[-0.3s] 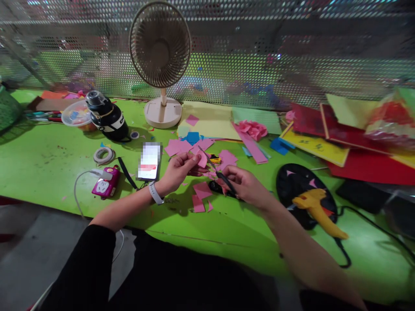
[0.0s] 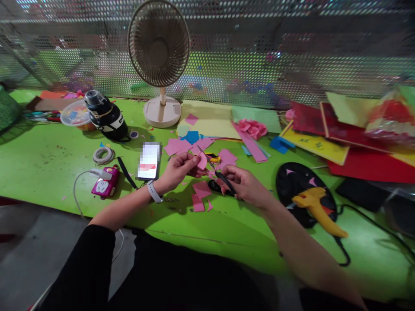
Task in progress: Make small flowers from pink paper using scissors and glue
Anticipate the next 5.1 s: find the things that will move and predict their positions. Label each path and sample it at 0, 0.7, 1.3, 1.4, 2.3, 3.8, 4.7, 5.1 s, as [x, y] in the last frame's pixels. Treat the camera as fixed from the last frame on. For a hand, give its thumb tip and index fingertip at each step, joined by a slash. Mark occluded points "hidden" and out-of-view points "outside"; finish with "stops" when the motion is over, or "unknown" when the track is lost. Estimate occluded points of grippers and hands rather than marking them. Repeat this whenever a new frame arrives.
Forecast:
black-handled scissors: [217, 172] [219, 173] [241, 154] [239, 159] [240, 162] stops
small pink paper piece: [200, 159] [200, 159] [201, 159] [202, 160] [190, 171] [196, 181] [201, 178] [201, 178]
left hand: [202, 158]/[198, 164] [201, 159]/[196, 164] [196, 154]/[197, 161] [196, 156]/[198, 161] [192, 168]/[190, 164] [196, 173]/[197, 176] [203, 183]/[204, 179] [203, 182]/[204, 181]
right hand: [213, 182]/[221, 182] [215, 183]/[224, 182] [239, 161]/[248, 163] [241, 164]/[248, 164] [205, 196]/[198, 190] [208, 187]/[196, 179] [207, 181]/[208, 180] [206, 180]/[208, 180]

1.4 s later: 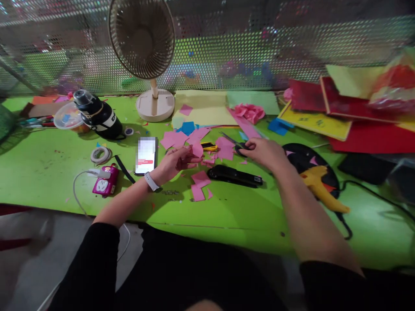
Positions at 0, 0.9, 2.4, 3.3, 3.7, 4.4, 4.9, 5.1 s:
small pink paper piece: [197, 150] [186, 162] [192, 172] [196, 168] [197, 168] [197, 167] [198, 171] [200, 170]
left hand: [191, 147]/[193, 152] [188, 159]/[186, 156] [191, 164]/[193, 166] [198, 173]/[200, 169] stops
right hand: [238, 150]/[246, 150] [203, 186]/[197, 180] [205, 176]/[191, 169] [202, 170]/[204, 169] [202, 169]/[205, 169] [203, 168]/[208, 165] [202, 170]/[209, 176] [203, 171]/[207, 176]

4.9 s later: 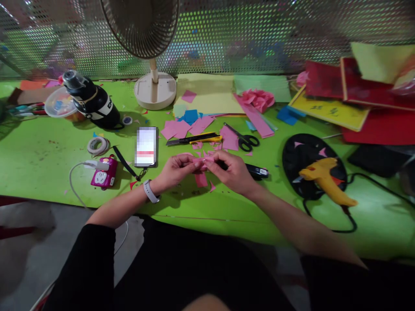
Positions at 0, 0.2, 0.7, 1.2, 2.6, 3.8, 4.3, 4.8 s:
left hand: [202, 165]/[202, 166] [201, 164]/[202, 164] [203, 170]/[201, 172] [201, 168]/[198, 171] [201, 163]/[197, 170] [203, 171]/[206, 172] [203, 170]/[206, 172] [205, 171]/[206, 176]
right hand: [205, 163]/[212, 169] [206, 163]/[210, 169] [203, 166]/[210, 171] [204, 168]/[210, 174] [206, 171]/[199, 171] [204, 165]/[206, 165] [205, 165]/[206, 166] [206, 163]/[212, 171]

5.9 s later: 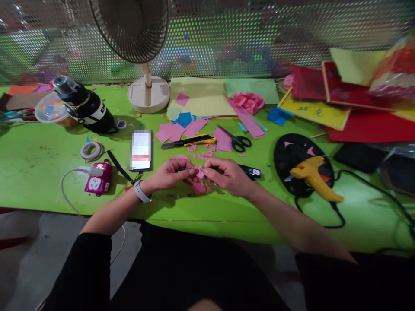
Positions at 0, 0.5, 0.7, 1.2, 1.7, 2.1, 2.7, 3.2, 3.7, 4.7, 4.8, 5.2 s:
black-handled scissors: [235, 140] [235, 140] [235, 140] [233, 142] [206, 156] [189, 170] [188, 171] [186, 171] [186, 172] [191, 175] stops
small pink paper piece: [200, 172] [193, 161] [191, 156] [187, 153] [178, 147] [179, 150] [179, 150] [179, 150] [182, 152] [185, 157] stops
left hand: [199, 173]/[195, 177] [194, 164]/[192, 167] [190, 159]/[188, 162] [186, 153]/[185, 157] [178, 149]/[178, 151] [179, 151]/[180, 154] [180, 151]/[180, 155] [179, 151]/[180, 155] [181, 153]/[182, 156] [185, 158]/[185, 163] [185, 159]/[185, 163] [183, 161]/[182, 164]
right hand: [201, 170]/[208, 179] [230, 146]/[234, 148] [236, 143]/[248, 145] [240, 149]/[244, 147] [211, 165]/[214, 163] [195, 182]/[201, 174] [192, 181]/[201, 175] [194, 178]/[203, 176] [195, 178]/[204, 176] [202, 182]/[210, 178] stops

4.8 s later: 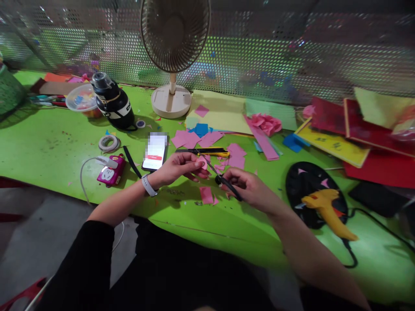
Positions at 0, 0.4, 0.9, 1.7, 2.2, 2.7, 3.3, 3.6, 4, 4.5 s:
black-handled scissors: [220, 178] [224, 180] [222, 181] [250, 158] [252, 156] [254, 159] stops
small pink paper piece: [203, 162] [201, 165] [200, 166] [202, 164] [201, 163] [205, 161] [209, 161] [232, 148] [214, 160] [207, 167]
left hand: [204, 164]/[201, 169] [202, 166]/[198, 169] [202, 166]/[199, 170] [203, 168]/[200, 169] [198, 160]/[202, 160] [203, 164]/[203, 161] [205, 162]/[207, 165] [198, 162]/[187, 163] [198, 165]/[191, 166] [204, 170]/[199, 162]
right hand: [216, 190]/[224, 187] [217, 192]/[224, 190] [214, 190]/[222, 189] [239, 164]/[245, 166] [250, 163]/[259, 163] unknown

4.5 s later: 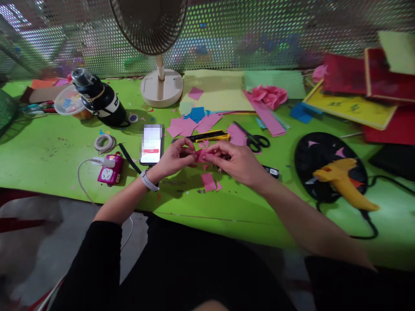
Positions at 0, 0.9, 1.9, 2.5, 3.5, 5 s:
small pink paper piece: [203, 155] [204, 156] [206, 153] [206, 152] [208, 151] [219, 158]
rounded pink paper cutout: [198, 155] [200, 157] [202, 155] [203, 154] [204, 152] [216, 158]
left hand: [201, 158]/[195, 150] [202, 160]/[206, 150] [203, 157]/[201, 157] [202, 157]/[201, 157] [203, 158]/[200, 158] [214, 161]/[215, 160]
right hand: [203, 159]/[204, 156] [204, 154]/[213, 151] [208, 154]/[215, 160] [207, 156]/[214, 160] [208, 158]/[213, 160] [235, 140]/[237, 141]

